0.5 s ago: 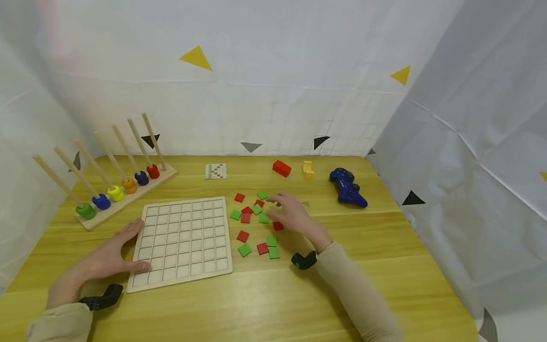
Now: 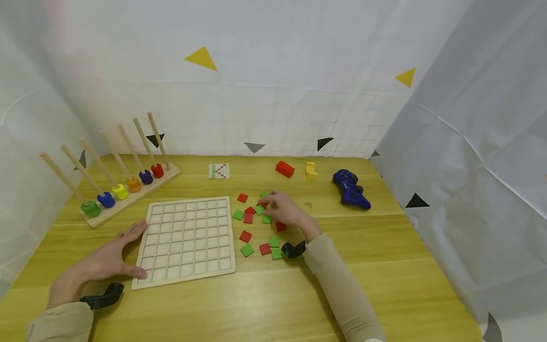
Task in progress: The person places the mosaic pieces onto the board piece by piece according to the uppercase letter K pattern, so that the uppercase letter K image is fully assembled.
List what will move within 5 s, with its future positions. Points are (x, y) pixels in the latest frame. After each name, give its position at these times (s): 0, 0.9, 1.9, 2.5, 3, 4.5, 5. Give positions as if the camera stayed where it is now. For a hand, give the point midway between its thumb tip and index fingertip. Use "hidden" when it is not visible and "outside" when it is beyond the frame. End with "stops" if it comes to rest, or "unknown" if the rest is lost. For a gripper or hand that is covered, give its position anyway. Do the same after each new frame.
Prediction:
wooden grid board: (186, 240) hidden (200, 234) stops
green square tile: (260, 209) (262, 209) (210, 202) (183, 203) stops
right hand: (266, 208) (269, 209) (220, 204) (192, 204) (191, 204) (190, 200) (212, 197)

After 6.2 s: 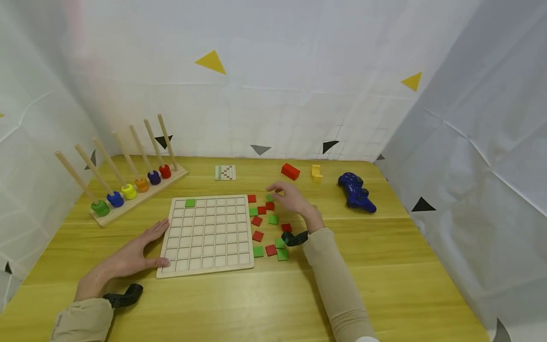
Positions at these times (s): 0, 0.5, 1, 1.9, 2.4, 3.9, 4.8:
green square tile: (269, 198) (274, 198) (274, 200) (276, 200) (276, 198) (189, 212) (188, 212)
right hand: (275, 193) (278, 201) (281, 201) (283, 200) (283, 196) (195, 213) (195, 214)

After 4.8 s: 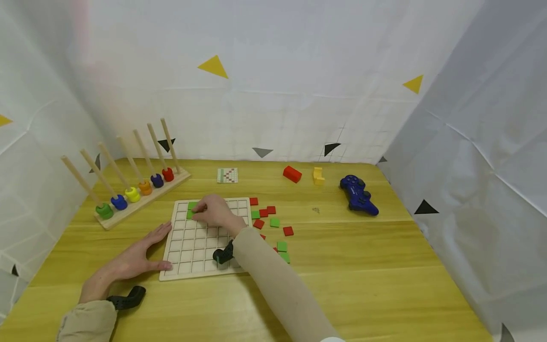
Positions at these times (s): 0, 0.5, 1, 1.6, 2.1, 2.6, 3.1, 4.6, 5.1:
right hand: (197, 216) (197, 216) (201, 214) (227, 213) (258, 206) (265, 210) (263, 215) (265, 214) (266, 211)

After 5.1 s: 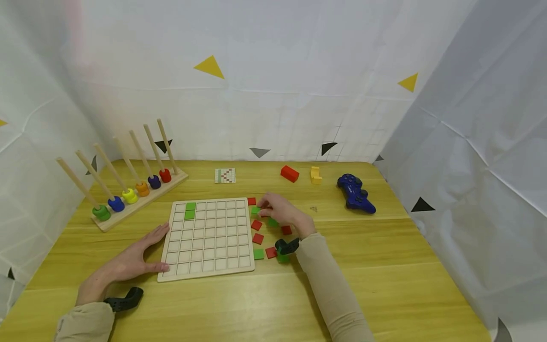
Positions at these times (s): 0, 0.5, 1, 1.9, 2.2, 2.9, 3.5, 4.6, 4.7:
green square tile: (256, 210) (235, 209) (201, 217) (189, 223) stops
right hand: (264, 210) (243, 210) (209, 218) (197, 224) (196, 225) (195, 225) (195, 224) (266, 214) (273, 216)

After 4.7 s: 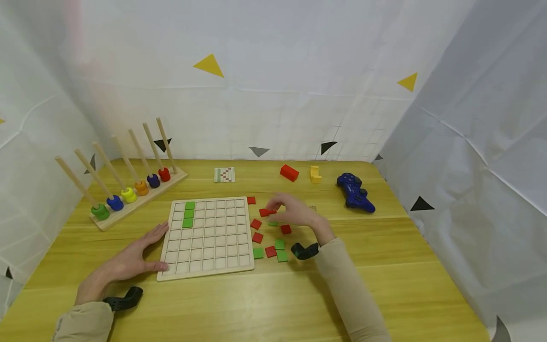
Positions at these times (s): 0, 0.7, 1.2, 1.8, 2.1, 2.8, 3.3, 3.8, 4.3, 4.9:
green square tile: (273, 223) (273, 221) (272, 221) (272, 222) (272, 222) (272, 221) (239, 218) (203, 223) (189, 229) (186, 234)
right hand: (273, 215) (279, 223) (278, 223) (279, 222) (279, 222) (279, 220) (247, 219) (211, 224) (197, 231) (195, 235)

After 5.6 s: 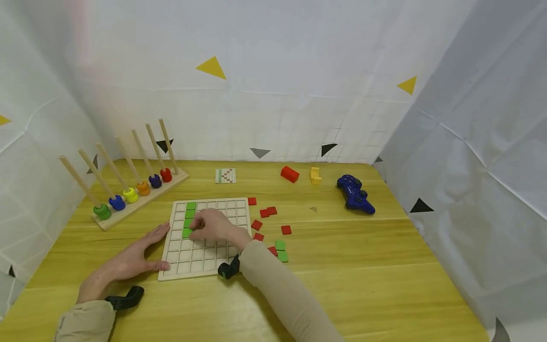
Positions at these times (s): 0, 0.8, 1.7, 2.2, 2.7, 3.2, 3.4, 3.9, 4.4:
right hand: (196, 234) (196, 234) (211, 228) (261, 229) (287, 235) (287, 243) (286, 241) stops

